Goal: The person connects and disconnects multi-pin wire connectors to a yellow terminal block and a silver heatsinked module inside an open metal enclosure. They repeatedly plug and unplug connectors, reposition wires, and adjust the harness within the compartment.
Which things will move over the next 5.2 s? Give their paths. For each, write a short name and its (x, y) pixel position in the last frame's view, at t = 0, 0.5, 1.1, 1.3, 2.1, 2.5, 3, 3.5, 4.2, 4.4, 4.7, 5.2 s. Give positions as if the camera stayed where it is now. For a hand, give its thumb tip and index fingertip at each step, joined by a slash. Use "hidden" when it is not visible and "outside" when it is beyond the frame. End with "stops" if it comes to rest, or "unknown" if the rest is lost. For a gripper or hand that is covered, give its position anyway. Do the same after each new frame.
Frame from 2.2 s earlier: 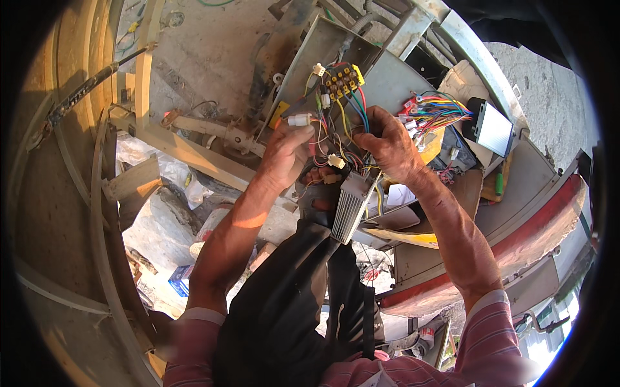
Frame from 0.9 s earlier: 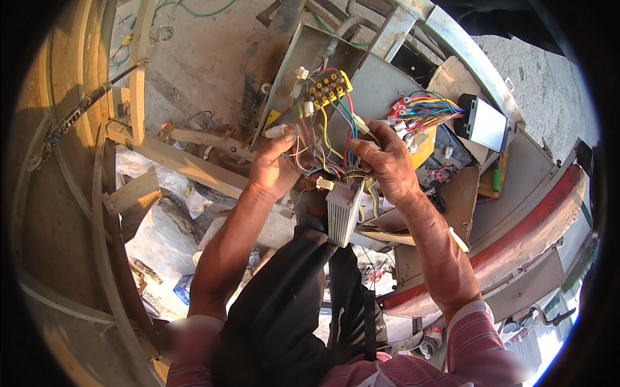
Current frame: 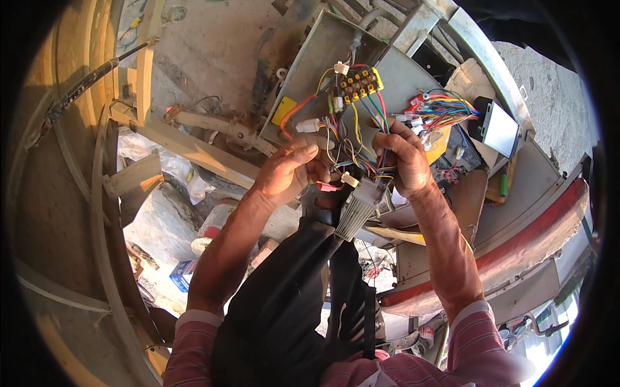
yellow terminal block with wires: (358, 84) (357, 85) (354, 84) (349, 81) (345, 77) (345, 77) (345, 77) (345, 77) (352, 83) stops
small cream connector: (350, 179) (350, 179) (335, 188) (305, 161) (315, 166) (307, 168) hidden hidden (367, 178) stops
white multi-pin connector: hidden hidden hidden hidden hidden (376, 146) (361, 105) (363, 102) (365, 109) (368, 114) (367, 119) (371, 126)
left hand: (309, 147)/(328, 144) (321, 162)/(329, 152) (324, 186)/(327, 169) (311, 171)/(313, 168) (292, 179)/(302, 178) (300, 180)/(305, 179) (317, 159)/(307, 131) (321, 81)/(302, 67) (314, 80)/(311, 73) (320, 80)/(314, 67) (325, 85)/(323, 76) (336, 85)/(336, 80)
right hand: (380, 136)/(367, 123) (373, 140)/(359, 123) (372, 142)/(357, 124) (374, 150)/(360, 132) (380, 172)/(374, 180) (379, 152)/(375, 157) (362, 121)/(364, 124) (369, 111)/(365, 117) (379, 128)/(371, 121) (382, 125)/(374, 126) (381, 129)/(375, 133) (386, 131)/(384, 135)

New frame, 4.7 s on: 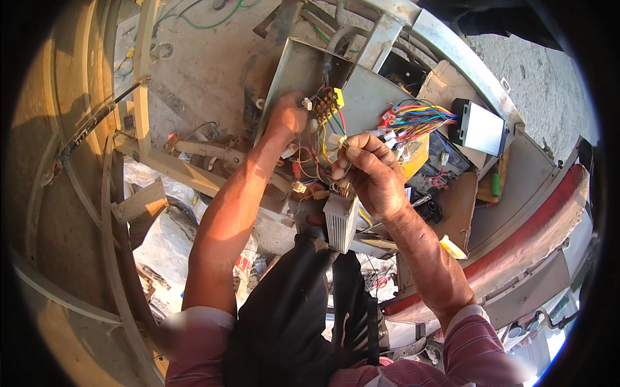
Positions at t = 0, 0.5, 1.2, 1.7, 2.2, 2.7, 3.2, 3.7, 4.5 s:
white multi-pin connector: (337, 140) (342, 146) (349, 152) (367, 154) (393, 170) (395, 174) (396, 177) (381, 160) (398, 178)
left hand: (307, 106)/(306, 97) (316, 107)/(318, 101) (298, 106)/(298, 104) (299, 107)/(296, 103) (301, 107)/(298, 104) (300, 107)/(298, 105) (297, 107)/(297, 107) (297, 104)/(295, 105) (291, 102)/(299, 105)
right hand: (352, 148)/(346, 152) (357, 149)/(356, 153) (358, 148)/(350, 146) (371, 156)/(361, 151) (378, 173)/(375, 170) (363, 155)/(368, 168) (377, 175)/(384, 169) (360, 165)/(365, 157) (378, 179)/(380, 176)

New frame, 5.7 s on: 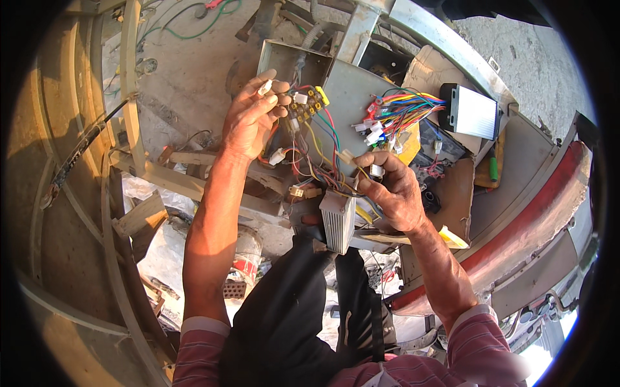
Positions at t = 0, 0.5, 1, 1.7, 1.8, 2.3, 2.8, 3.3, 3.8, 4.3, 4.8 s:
silver finned controller module: (337, 222) (343, 223) (344, 224) (344, 224) (344, 223) (344, 221) (342, 220) (330, 209) (372, 227) (376, 223) (357, 219)
white multi-pin connector: (377, 171) (387, 198) (398, 194) (401, 192) (399, 193) (392, 194) (388, 196) hidden hidden hidden hidden
slim white connector: (264, 87) (281, 82) (257, 83) (252, 83) (255, 82) (248, 81) hidden hidden hidden hidden hidden
square white connector: (300, 98) (300, 98) (269, 72) (270, 76) (273, 78) (271, 81) (265, 80) (279, 78) (284, 77) (278, 80) (278, 89)
left hand: (270, 96)/(272, 72) (294, 107)/(282, 65) (274, 77)/(272, 70) (269, 79)/(264, 63) (272, 82)/(262, 61) (265, 85)/(251, 62) (259, 81)/(242, 57) (271, 79)/(263, 55) (283, 78)/(285, 61) (280, 81)/(282, 67) (265, 111)/(259, 93)
right hand: (361, 185)/(356, 167) (373, 208)/(369, 199) (385, 204)/(382, 195) (387, 198)/(386, 188) (386, 199)/(384, 187) (379, 204)/(382, 173) (380, 205)/(377, 176) (318, 223)/(356, 174) (383, 201)/(369, 173) (378, 191)/(376, 166) (344, 207)/(385, 164)

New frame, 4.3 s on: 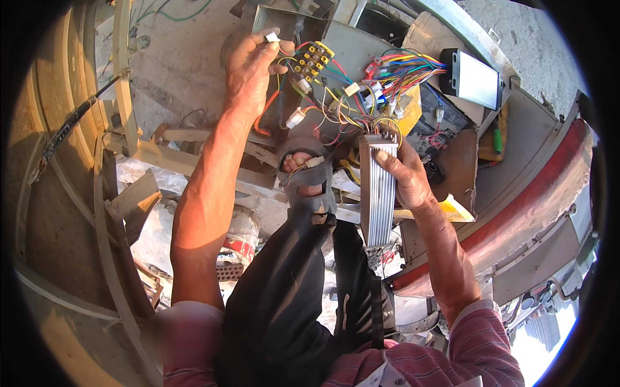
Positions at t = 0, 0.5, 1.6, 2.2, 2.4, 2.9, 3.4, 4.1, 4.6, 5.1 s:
silver finned controller module: (378, 190) (358, 187) (343, 202) (330, 195) (333, 197) (340, 215) stops
long white mated connector: (314, 162) (314, 162) (269, 146) (267, 159) (251, 156) (298, 171) (293, 172) (296, 167) (307, 164) (313, 163)
left hand: (274, 44)/(277, 32) (259, 75)/(253, 59) (260, 154)/(259, 144) (258, 165)/(257, 161) (242, 161)/(241, 156) (282, 175)/(286, 165) (277, 178)/(278, 157) (286, 174)/(285, 152) (300, 169)/(302, 148) (304, 172)/(300, 152)
right hand: (380, 155)/(376, 133) (343, 174)/(385, 130) (329, 180)/(364, 139) (320, 183)/(353, 134) (323, 183)/(355, 133) (317, 179)/(304, 142) (294, 177)/(290, 162) (299, 168)/(301, 164) (308, 165)/(310, 166) (314, 165)/(320, 164)

